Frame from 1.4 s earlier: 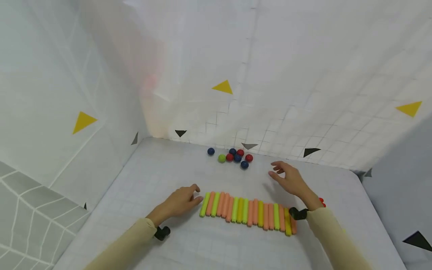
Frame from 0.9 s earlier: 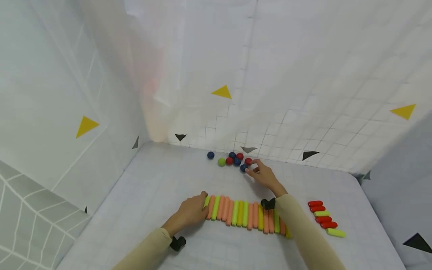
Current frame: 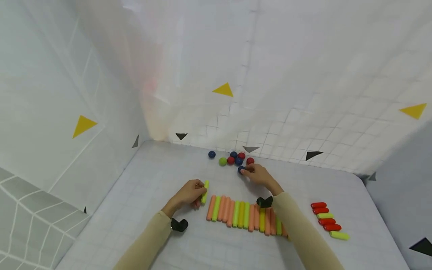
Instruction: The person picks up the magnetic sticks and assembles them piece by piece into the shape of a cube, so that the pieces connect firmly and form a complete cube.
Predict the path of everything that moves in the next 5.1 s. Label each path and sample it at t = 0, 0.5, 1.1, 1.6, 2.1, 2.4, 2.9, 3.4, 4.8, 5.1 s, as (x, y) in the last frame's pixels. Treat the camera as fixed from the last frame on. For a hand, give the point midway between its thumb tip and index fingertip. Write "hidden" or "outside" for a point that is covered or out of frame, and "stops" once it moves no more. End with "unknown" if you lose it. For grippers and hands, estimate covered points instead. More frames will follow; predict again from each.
long yellow-green magnetic stick: (205, 192) (216, 185) (218, 183) (215, 180) (215, 180) (214, 180) (214, 181) (215, 182) (213, 185) (213, 186)
blue magnetic ball: (242, 170) (225, 171) (221, 170) (218, 167) stops
long pink magnetic stick: (211, 208) (211, 208) (211, 208) (211, 208) (211, 208) (211, 208) (224, 185) (235, 171) (231, 172) (230, 172)
left hand: (211, 191) (222, 182) (223, 181) (220, 178) (219, 178) (218, 178) (219, 179) (219, 180) (227, 171) (227, 171)
right hand: (247, 170) (232, 171) (229, 169) (225, 188) (216, 200) (217, 199) (235, 178) (247, 170) (244, 167) (236, 154)

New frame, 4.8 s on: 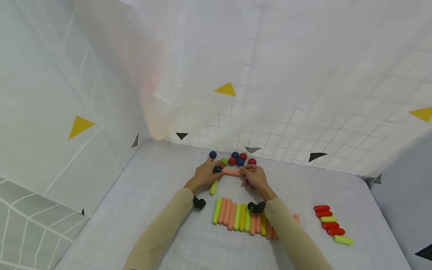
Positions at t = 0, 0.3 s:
right hand: (246, 168) (237, 155)

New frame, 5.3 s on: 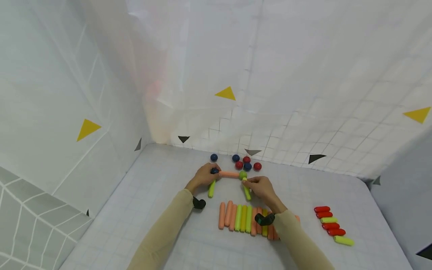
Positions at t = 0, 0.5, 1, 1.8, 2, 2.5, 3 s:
long yellow-green magnetic stick: (212, 188) (212, 189) (215, 190) (220, 192) (222, 194) stops
blue magnetic ball: (214, 171) (214, 171) (210, 173) (206, 187) (206, 187) (207, 198) (208, 197)
long pink magnetic stick: (229, 175) (229, 174) (226, 174) (215, 176) (215, 178) (212, 183) (212, 182)
green magnetic ball: (243, 175) (243, 174) (240, 173) (224, 169) (222, 168) (215, 171) (215, 170)
long yellow-green magnetic stick: (246, 189) (247, 188) (247, 186) (233, 174) (231, 173) stops
left hand: (225, 174) (225, 174) (222, 175) (214, 181) (216, 183) stops
right hand: (249, 183) (250, 182) (249, 180) (237, 172) (234, 171) (226, 166) (218, 157)

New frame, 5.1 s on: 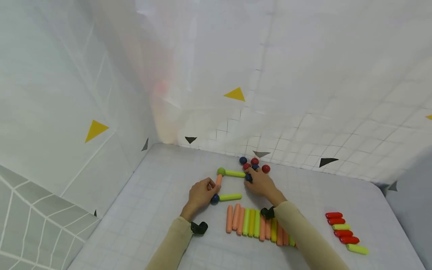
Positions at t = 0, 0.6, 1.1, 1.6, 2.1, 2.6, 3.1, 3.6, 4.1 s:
long pink magnetic stick: (229, 219) (229, 219) (229, 219) (229, 219) (227, 218) (245, 196) (249, 193) stops
left hand: (222, 188) (222, 188) (222, 188) (222, 188) (222, 188) (224, 188) (227, 198) stops
right hand: (249, 178) (248, 178) (249, 178) (247, 195) (232, 218) (250, 197) (254, 192) (260, 181) (250, 167)

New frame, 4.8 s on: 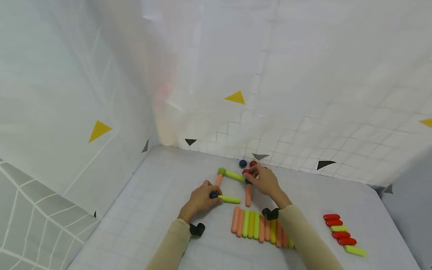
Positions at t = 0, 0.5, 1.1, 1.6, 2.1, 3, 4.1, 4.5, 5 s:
long yellow-green magnetic stick: (229, 199) (229, 198) (229, 198) (228, 200) (229, 198) (228, 198) (231, 197) (239, 199) (248, 202)
blue magnetic ball: (213, 195) (213, 194) (212, 194) (213, 193) (213, 193) (213, 193) (215, 194) (223, 196) (232, 198)
long pink magnetic stick: (219, 181) (218, 181) (219, 181) (219, 181) (218, 181) (219, 181) (220, 181) (227, 183) (236, 184)
green magnetic ball: (222, 172) (223, 171) (223, 171) (223, 171) (222, 170) (224, 171) (224, 170) (230, 172) (239, 174)
long yellow-green magnetic stick: (235, 176) (236, 176) (237, 177) (237, 175) (237, 174) (238, 175) (237, 173) (245, 174) (253, 176)
blue magnetic ball: (248, 181) (250, 180) (251, 181) (252, 177) (250, 176) (252, 178) (251, 175) (259, 175) (268, 178)
long pink magnetic stick: (248, 195) (248, 190) (249, 192) (249, 191) (247, 189) (248, 189) (248, 187) (257, 188) (266, 191)
red magnetic ball: (246, 173) (248, 198) (244, 201) (243, 204) (244, 202) (244, 203) (246, 201) (254, 201) (264, 204)
long pink magnetic stick: (240, 223) (240, 223) (240, 223) (240, 223) (240, 223) (241, 222) (248, 213) (253, 218) (266, 209)
red magnetic ball: hidden (265, 171) (265, 171) (265, 171) (265, 171) (265, 171) (265, 171) (270, 172) (277, 175)
left hand: (226, 199) (226, 198) (224, 197) (225, 198) (226, 197) (226, 197) (228, 197) (236, 199) (245, 201)
right hand: (252, 174) (253, 199) (253, 196) (256, 194) (253, 192) (248, 213) (254, 202) (257, 205) (275, 196)

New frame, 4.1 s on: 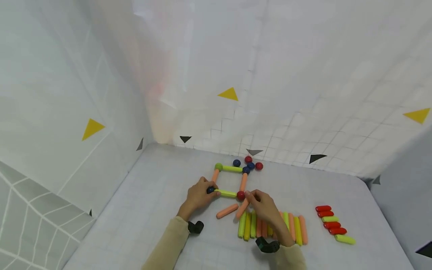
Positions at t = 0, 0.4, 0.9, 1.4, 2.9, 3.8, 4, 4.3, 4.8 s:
long yellow-green magnetic stick: (226, 193) (234, 194) (243, 197) (245, 197) stops
blue magnetic ball: (211, 190) (219, 191) (227, 193) (229, 194) stops
long pink magnetic stick: (215, 177) (222, 179) (231, 180) stops
green magnetic ball: (219, 167) (225, 168) (234, 169) stops
long yellow-green magnetic stick: (232, 169) (240, 170) (248, 172) stops
blue magnetic ball: (246, 170) (253, 170) (262, 173) stops
long pink magnetic stick: (243, 182) (251, 183) (260, 186) (261, 184) hidden hidden hidden (263, 184) (263, 184)
red magnetic ball: (241, 196) (249, 196) (258, 199) (260, 197) hidden hidden (262, 198) stops
long pink magnetic stick: (243, 207) (248, 212) (260, 203) (259, 201) (243, 184) stops
red magnetic ball: (259, 167) (263, 167) (269, 169) (287, 175) stops
left hand: (223, 193) (231, 194) (240, 196) (236, 194) (237, 193) (238, 193) (239, 193) (239, 193) (243, 189)
right hand: (249, 197) (252, 199) (269, 191) (266, 189) (253, 177) (252, 180) (266, 177) (320, 191) (331, 208)

